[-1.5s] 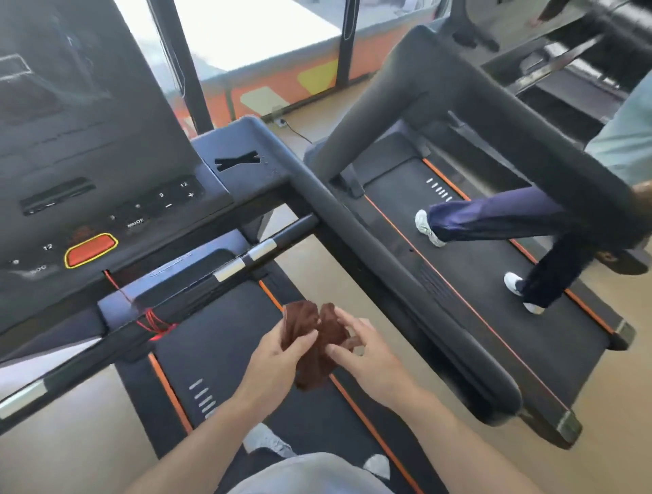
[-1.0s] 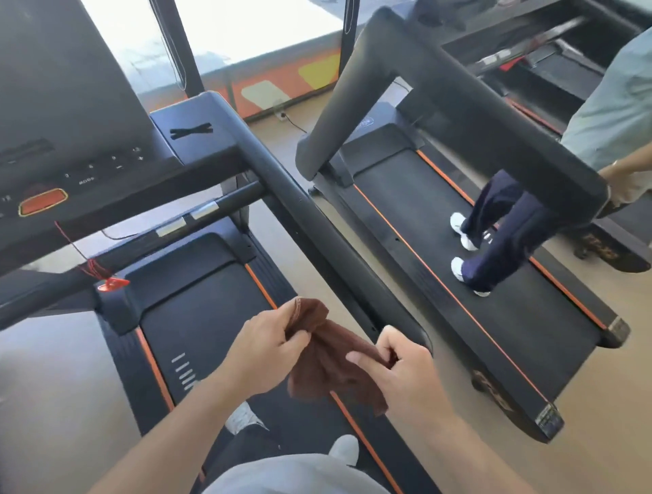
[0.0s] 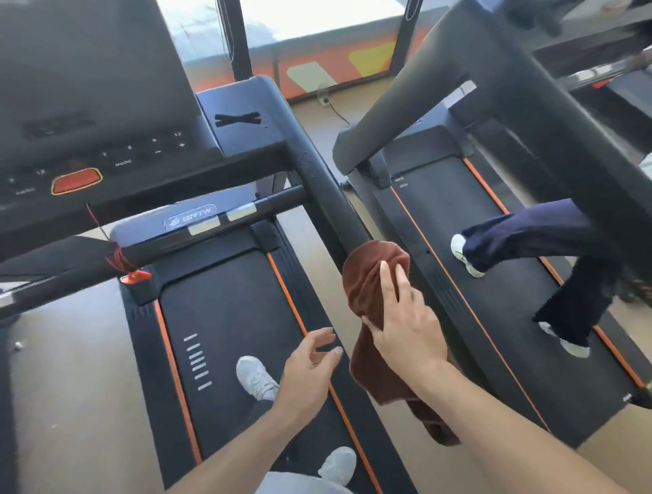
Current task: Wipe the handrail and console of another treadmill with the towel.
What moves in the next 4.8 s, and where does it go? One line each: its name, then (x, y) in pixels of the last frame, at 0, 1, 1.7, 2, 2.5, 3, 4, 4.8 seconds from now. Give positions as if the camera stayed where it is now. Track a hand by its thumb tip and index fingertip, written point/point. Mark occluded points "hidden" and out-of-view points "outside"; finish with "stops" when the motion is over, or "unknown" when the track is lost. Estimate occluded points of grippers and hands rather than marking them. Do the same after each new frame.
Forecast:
brown towel: (375, 311) (286, 172) (232, 115) (259, 118) (258, 140) (234, 128) hidden (289, 162)
left hand: (337, 346)/(337, 329) (230, 183)/(234, 174) (222, 114)/(225, 112) (242, 176)/(245, 172) (229, 187)/(231, 183) (231, 182)/(234, 179) (241, 211)/(242, 201) (242, 236)/(244, 211)
right hand: (367, 318)/(390, 265) (271, 137)/(270, 117) (222, 60)/(231, 76) (264, 89)/(285, 95) (240, 149)/(231, 132) (214, 108)/(223, 87) unknown

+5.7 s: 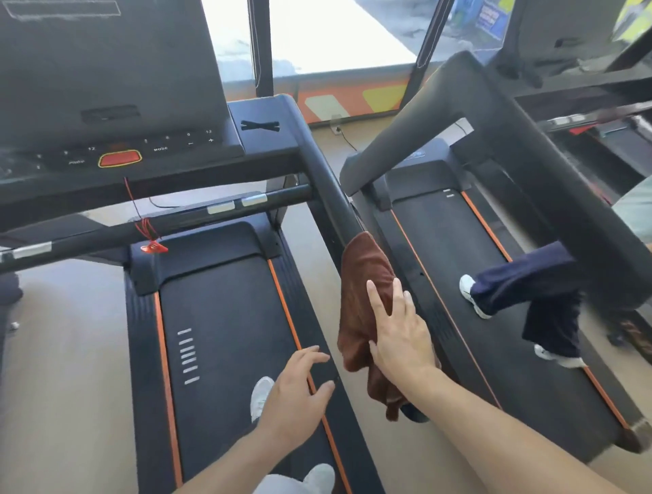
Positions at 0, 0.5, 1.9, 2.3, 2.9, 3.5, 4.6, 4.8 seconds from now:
brown towel: (367, 311) (339, 254) (407, 367) (407, 361) (343, 263) (324, 217) (383, 318) (399, 348)
left hand: (330, 380)/(331, 357) (305, 325)/(309, 310) (373, 440)/(373, 413) (367, 438)/(367, 414) (343, 303)/(331, 278) (314, 278)/(311, 260) (353, 345)/(345, 326) (381, 311)/(368, 315)
right hand: (366, 337)/(375, 279) (331, 246)/(363, 211) (409, 379)/(417, 362) (388, 379)/(381, 330) (334, 251)/(330, 209) (312, 200)/(309, 164) (381, 287)/(377, 288) (402, 328)/(404, 320)

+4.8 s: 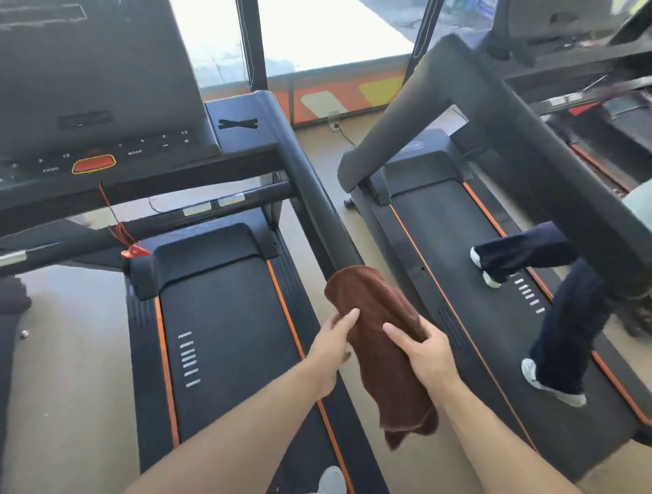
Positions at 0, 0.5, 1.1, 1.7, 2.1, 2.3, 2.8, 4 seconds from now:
brown towel: (382, 348) (396, 371) (369, 312) (312, 216) (306, 195) (330, 243) (415, 395) outside
left hand: (361, 311)/(352, 315) (361, 320)/(367, 322) (333, 340)/(298, 326) (276, 304)/(273, 292) (247, 327)/(250, 321) (273, 336)/(277, 329) (354, 452)/(352, 439) outside
right hand: (383, 328)/(387, 319) (425, 332)/(432, 338) (381, 345)/(422, 301) (308, 237)/(336, 189) (298, 197)/(311, 198) (328, 247)/(329, 241) (411, 414)/(417, 398) outside

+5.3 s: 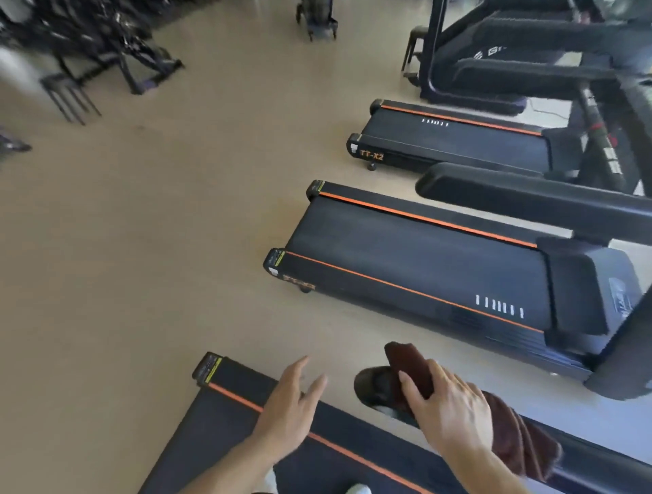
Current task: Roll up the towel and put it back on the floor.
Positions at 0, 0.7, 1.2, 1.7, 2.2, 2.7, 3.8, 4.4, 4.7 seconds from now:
brown towel: (479, 413) (47, 418) outside outside (18, 290) (70, 205) (212, 102) (267, 62) (292, 47)
left hand: (324, 372)/(309, 352) (34, 396)/(77, 402) outside outside (0, 273)/(3, 268) (77, 199)/(77, 196) (208, 105)/(218, 99) (268, 65)/(273, 58) (293, 47)/(293, 46)
right hand: (406, 370)/(423, 381) (45, 401)/(49, 400) outside outside (34, 294)/(44, 288) (71, 209)/(75, 197) (210, 102)/(209, 97) (271, 65)/(274, 52) (293, 46)/(294, 42)

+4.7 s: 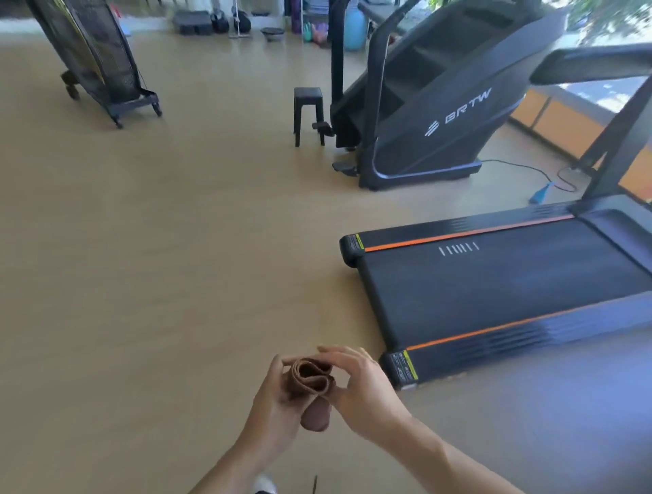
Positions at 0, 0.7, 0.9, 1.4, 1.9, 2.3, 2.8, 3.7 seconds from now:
brown towel: (313, 389) (334, 158) (352, 124) (374, 93) (426, 86) (475, 88) (538, 88) (572, 144)
left hand: (322, 392)/(307, 374) (326, 174)/(329, 170) (347, 140)/(347, 139) (368, 105)/(366, 107) (420, 97)/(415, 100) (467, 98)/(468, 100) (526, 85)/(521, 86) (560, 136)/(564, 135)
right hand: (321, 385)/(307, 358) (339, 147)/(347, 145) (358, 111)/(362, 110) (383, 80)/(385, 81) (443, 73)/(442, 71) (500, 73)/(499, 71) (570, 88)/(570, 92) (581, 154)/(581, 154)

